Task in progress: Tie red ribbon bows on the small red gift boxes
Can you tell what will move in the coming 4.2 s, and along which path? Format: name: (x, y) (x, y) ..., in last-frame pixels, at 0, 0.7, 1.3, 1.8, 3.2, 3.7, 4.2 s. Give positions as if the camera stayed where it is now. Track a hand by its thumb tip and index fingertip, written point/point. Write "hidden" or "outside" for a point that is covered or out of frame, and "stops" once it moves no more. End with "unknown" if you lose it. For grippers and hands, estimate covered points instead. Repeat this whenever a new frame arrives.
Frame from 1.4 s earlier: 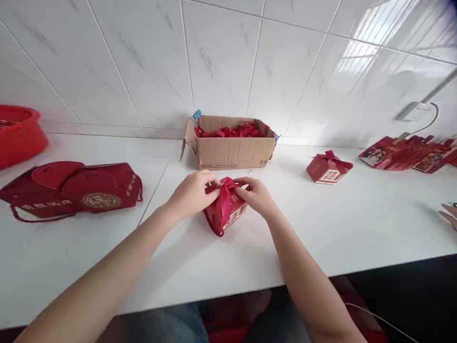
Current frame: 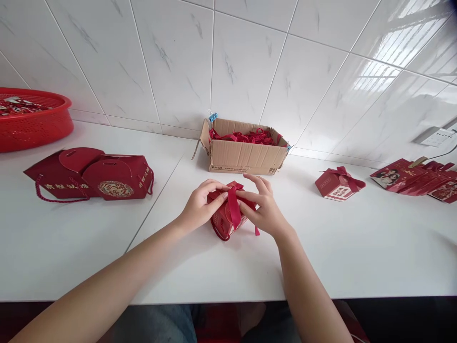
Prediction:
right hand: (239, 202)/(232, 196) (238, 199)/(231, 195) (233, 203)/(227, 199) (233, 202)/(225, 197) (252, 197)/(229, 194) (250, 197)/(228, 194) (252, 199)/(234, 209)

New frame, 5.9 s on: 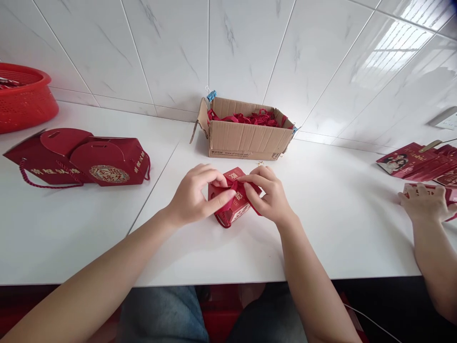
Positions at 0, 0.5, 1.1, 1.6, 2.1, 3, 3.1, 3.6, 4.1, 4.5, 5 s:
left hand: (232, 193)/(226, 191) (222, 190)/(221, 195) (231, 188)/(234, 182) (230, 187)/(236, 184) (229, 188)/(234, 188) (229, 188)/(235, 189) (229, 187)/(235, 189) (229, 188)/(234, 190) (226, 187)/(234, 188) (221, 188)/(232, 190) (209, 188)/(219, 176)
right hand: (248, 185)/(236, 183) (247, 183)/(236, 183) (245, 186)/(237, 183) (246, 185)/(243, 183) (245, 193)/(240, 195) (245, 185)/(246, 191) (245, 185)/(245, 190) (244, 185)/(243, 187) (256, 190)/(242, 189) (256, 194)/(240, 188) (256, 190)/(248, 182)

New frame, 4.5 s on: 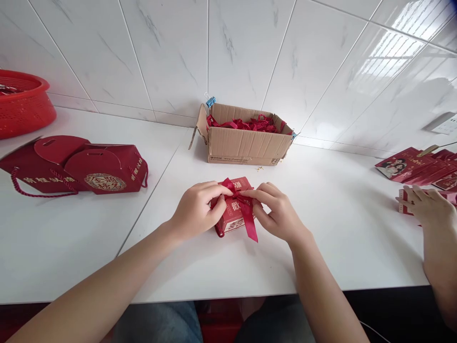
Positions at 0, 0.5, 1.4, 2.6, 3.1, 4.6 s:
left hand: (221, 196)/(232, 198) (209, 197)/(219, 185) (224, 191)/(220, 193) (222, 187)/(224, 190) (220, 185)/(223, 187) (221, 206)/(213, 212)
right hand: (257, 203)/(241, 197) (257, 199)/(248, 190) (256, 201)/(249, 198) (257, 209)/(234, 202) (255, 218)/(234, 206) (253, 208)/(234, 203)

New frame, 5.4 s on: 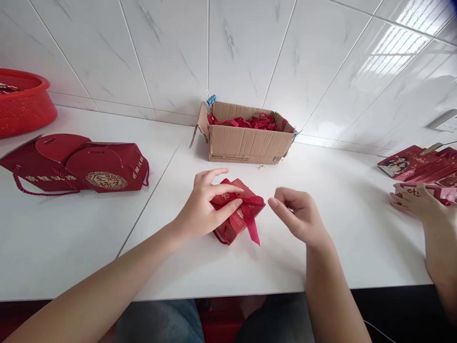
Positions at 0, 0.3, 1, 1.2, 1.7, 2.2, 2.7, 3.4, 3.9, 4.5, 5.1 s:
small red gift box: (234, 212) (235, 211) (236, 211) (235, 211) (233, 211) (232, 211) (231, 213) (228, 216) stops
red satin ribbon: (243, 203) (244, 204) (244, 204) (244, 204) (237, 201) (236, 200) (234, 201) (231, 203) (229, 208) (233, 204) (237, 206)
left hand: (239, 201)/(242, 193) (238, 199)/(240, 198) (238, 200)/(238, 201) (240, 200)/(239, 193) (228, 181)/(224, 185) (227, 184)/(225, 187) (226, 186)/(224, 190) (228, 187)/(225, 192) (227, 188)/(222, 194) (230, 185)/(225, 192) (230, 192)/(221, 194)
right hand: (267, 200)/(285, 215) (245, 233)/(261, 245) (259, 249)/(269, 257) (260, 230)/(273, 235) (250, 203)/(245, 186) (256, 206)/(254, 208) (254, 215)/(256, 223) (250, 226)/(258, 233) (249, 231)/(254, 237) (255, 219)/(260, 207) (255, 208)/(255, 210)

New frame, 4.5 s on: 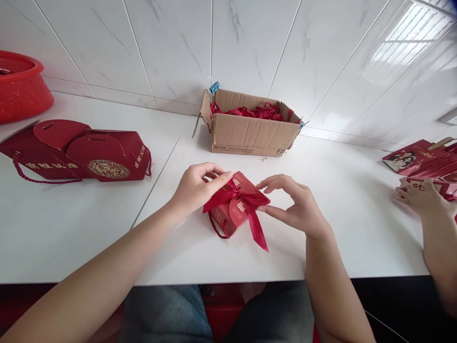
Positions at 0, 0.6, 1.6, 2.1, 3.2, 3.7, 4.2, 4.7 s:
small red gift box: (232, 206) (235, 206) (235, 205) (233, 205) (238, 201) (257, 208) (258, 211) (251, 206)
red satin ribbon: (238, 194) (242, 195) (240, 194) (238, 193) (245, 190) (258, 195) (262, 198) (252, 196)
left hand: (235, 175)/(229, 182) (236, 181)/(226, 183) (232, 176)/(228, 181) (229, 174)/(226, 183) (237, 184)/(229, 187) (247, 193)/(248, 196) (245, 195)/(244, 200) (232, 196)/(226, 204)
right hand: (260, 210)/(266, 198) (260, 199)/(261, 200) (259, 211)/(255, 215) (257, 214)/(256, 223) (264, 184)/(260, 188) (266, 189)/(263, 200) (272, 185)/(267, 190) (270, 185)/(268, 192)

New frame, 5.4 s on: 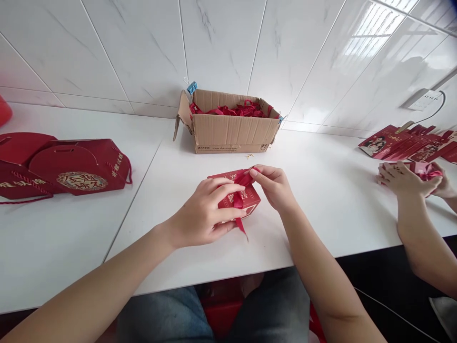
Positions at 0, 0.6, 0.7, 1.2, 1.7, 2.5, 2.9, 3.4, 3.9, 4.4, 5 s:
small red gift box: (236, 198) (237, 199) (237, 199) (239, 200) (238, 201) (236, 185) stops
red satin ribbon: (240, 185) (240, 187) (240, 187) (243, 188) (242, 190) (240, 174) stops
left hand: (232, 220)/(249, 218) (226, 213)/(236, 224) (228, 214)/(240, 223) (230, 217)/(239, 189) (237, 169)/(231, 172) (228, 159)/(223, 164) (230, 153)/(233, 167) (230, 162)/(235, 156) (236, 159)/(236, 163) (234, 163)/(230, 156) (229, 161)/(229, 156)
right hand: (251, 173)/(248, 179) (251, 167)/(250, 177) (251, 167)/(250, 177) (274, 157)/(267, 154) (263, 164)/(259, 161) (264, 157)/(259, 164) (258, 158)/(249, 167) (270, 156)/(260, 156) (256, 173)/(241, 174) (250, 174)/(236, 174) (249, 175)/(236, 175)

